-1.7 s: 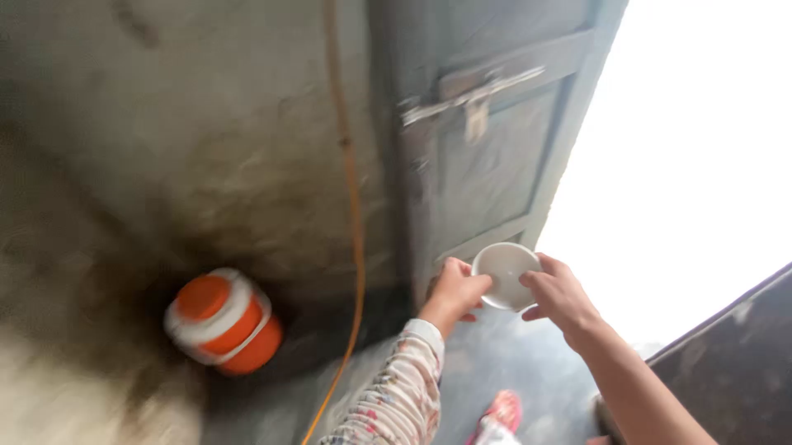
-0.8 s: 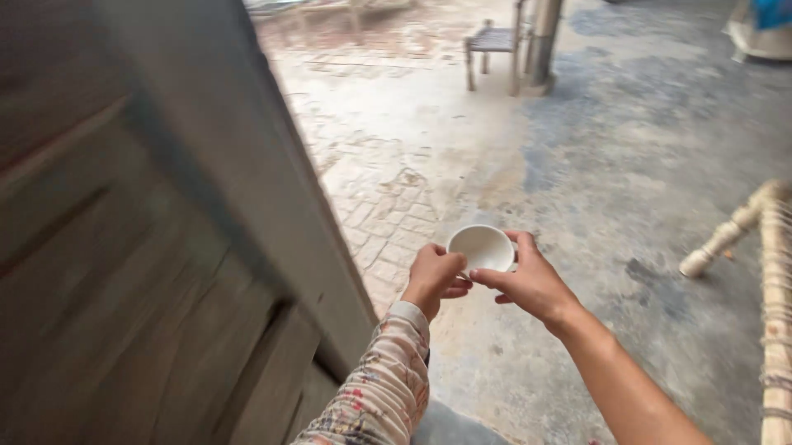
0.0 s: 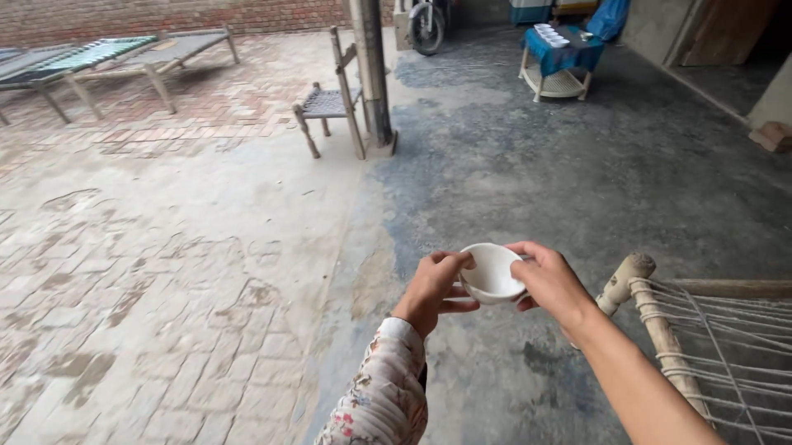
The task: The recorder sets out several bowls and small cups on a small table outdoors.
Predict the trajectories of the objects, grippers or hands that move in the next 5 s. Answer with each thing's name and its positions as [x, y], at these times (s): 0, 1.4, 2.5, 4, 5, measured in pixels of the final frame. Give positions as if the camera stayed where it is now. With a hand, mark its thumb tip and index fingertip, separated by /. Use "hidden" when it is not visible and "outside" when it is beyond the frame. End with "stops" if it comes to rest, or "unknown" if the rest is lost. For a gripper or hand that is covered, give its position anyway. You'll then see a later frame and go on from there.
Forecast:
white cup with handle: [493, 272] [595, 42] outside outside outside
left hand: [468, 258]/[467, 260] [588, 56]/[593, 66] outside/[617, 1] outside outside
right hand: [513, 267]/[500, 256] [600, 45]/[600, 56] outside outside outside

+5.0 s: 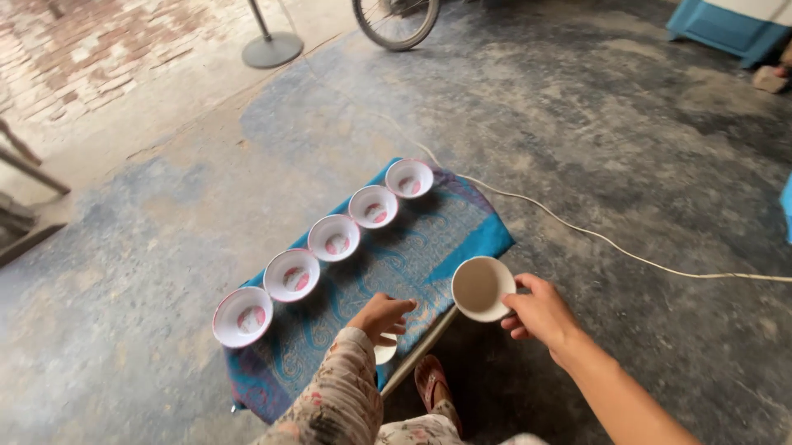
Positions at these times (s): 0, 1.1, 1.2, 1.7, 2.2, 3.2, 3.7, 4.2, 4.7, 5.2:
white cup with handle: [483, 288] [379, 206] [379, 206] [358, 197] [349, 197] [359, 174] [359, 174] [359, 174] hidden hidden
small white cup: [384, 350] [353, 273] [357, 266] [386, 246] [392, 236] [389, 220] [389, 220] hidden hidden hidden
left hand: [417, 302]/[404, 308] [373, 271]/[337, 268] [376, 265]/[341, 264] [406, 245]/[369, 244] [410, 240]/[376, 235] [373, 206]/[349, 222] [325, 173]/[281, 177] [211, 331]/[133, 384] outside outside
right hand: [505, 295]/[502, 289] [401, 228]/[400, 226] [401, 227]/[399, 225] [379, 219]/[378, 216] [369, 218]/[368, 216] [380, 189]/[391, 194] [313, 156]/[311, 142] [230, 273]/[215, 236] outside outside

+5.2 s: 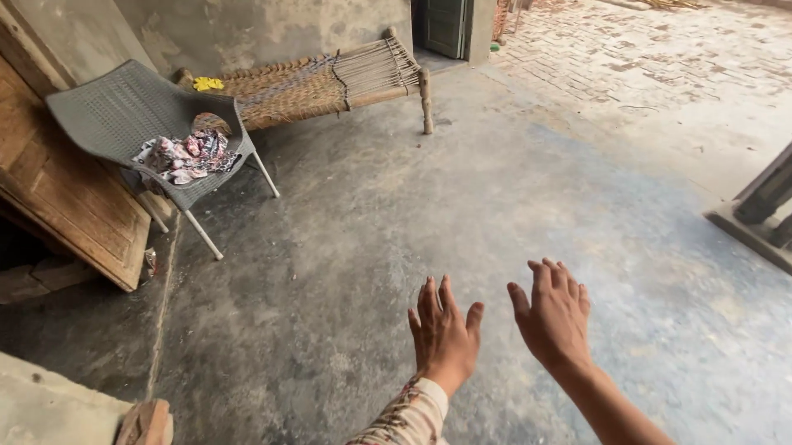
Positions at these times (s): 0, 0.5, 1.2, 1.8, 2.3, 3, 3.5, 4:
left hand: [479, 302]/[441, 277] [457, 190]/[434, 174] [465, 85]/[448, 72] [477, 43]/[463, 33] [477, 13]/[466, 4] outside outside outside
right hand: [514, 287]/[535, 264] [495, 192]/[514, 173] [494, 80]/[509, 63] [494, 40]/[507, 22] [485, 10]/outside outside outside outside

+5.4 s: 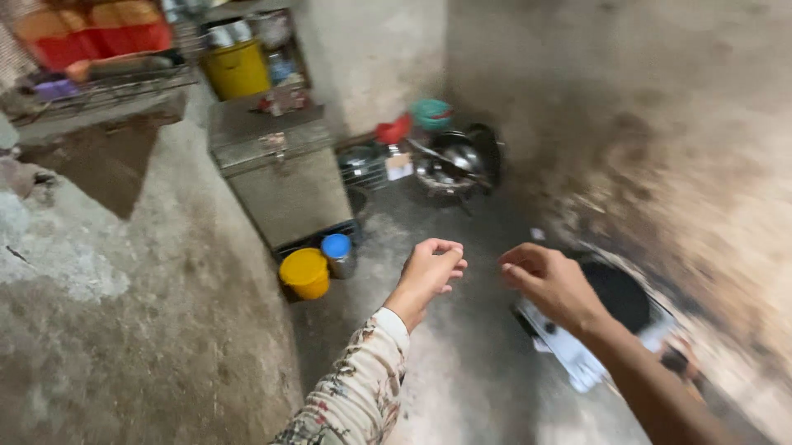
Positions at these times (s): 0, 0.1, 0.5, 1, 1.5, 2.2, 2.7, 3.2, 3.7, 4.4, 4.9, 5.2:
white bowl with pink pattern: hidden hidden hidden outside outside outside outside outside outside outside [197, 5] [195, 10]
left hand: [458, 248]/[458, 249] [423, 216]/[424, 218] [366, 106]/[370, 113] [335, 58]/[340, 63] [311, 33]/[315, 38] [272, 14]/[275, 15] outside/[243, 5] [225, 7]/[231, 7] outside [218, 48]/[225, 52] [225, 79]/[229, 82] [217, 84]/[228, 90]
right hand: [506, 270]/[502, 265] [474, 224]/[470, 220] [390, 105]/[387, 110] [342, 53]/[341, 60] [320, 34]/[319, 40] [291, 25]/[288, 28] [263, 11]/[261, 14] [250, 7]/[250, 12] [247, 11]/[246, 15] [239, 35]/[240, 40] stops

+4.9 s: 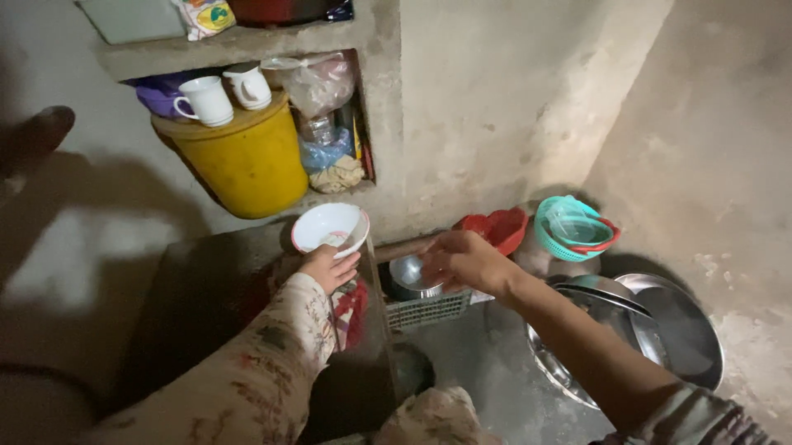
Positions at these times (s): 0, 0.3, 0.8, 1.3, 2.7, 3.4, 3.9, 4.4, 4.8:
white bowl with pink pattern: [330, 230] [317, 230] [347, 223] [347, 223] hidden hidden hidden hidden hidden
white plastic spoon: [345, 63] [345, 63] [345, 63] [345, 63] [345, 63] outside outside outside [786, 152]
left hand: [333, 248]/[339, 242] [314, 252]/[333, 252] [311, 268]/[308, 281] [316, 183]/[320, 184] [272, 44]/[243, 41] [274, 10]/[261, 7] outside outside [722, 183]/[723, 168]
right hand: [431, 260]/[423, 258] [420, 264]/[416, 260] [422, 269]/[414, 264] [416, 251]/[409, 247] [426, 163]/[419, 163] [433, 162]/[427, 162] [448, 170]/[434, 152] [487, 159]/[473, 154] [767, 131]/[696, 151]

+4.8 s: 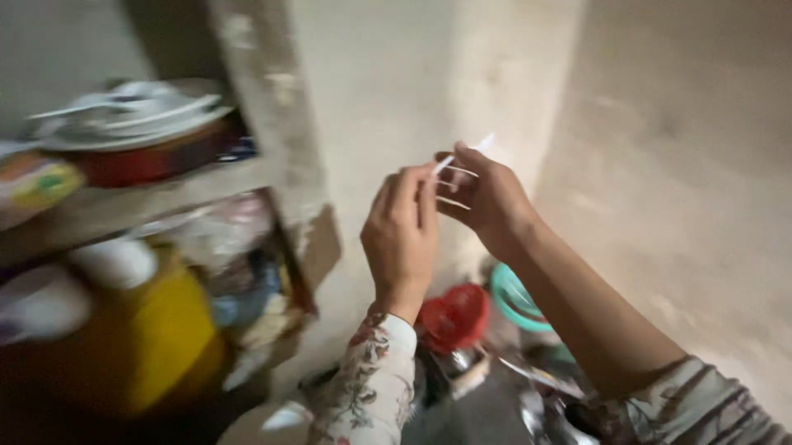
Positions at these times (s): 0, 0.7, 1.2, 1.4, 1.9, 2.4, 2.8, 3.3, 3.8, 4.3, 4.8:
white plastic spoon: [458, 155] outside hidden hidden hidden hidden hidden hidden hidden hidden hidden
left hand: [429, 178]/[428, 170] outside unknown
right hand: [456, 147]/[434, 167] outside unknown

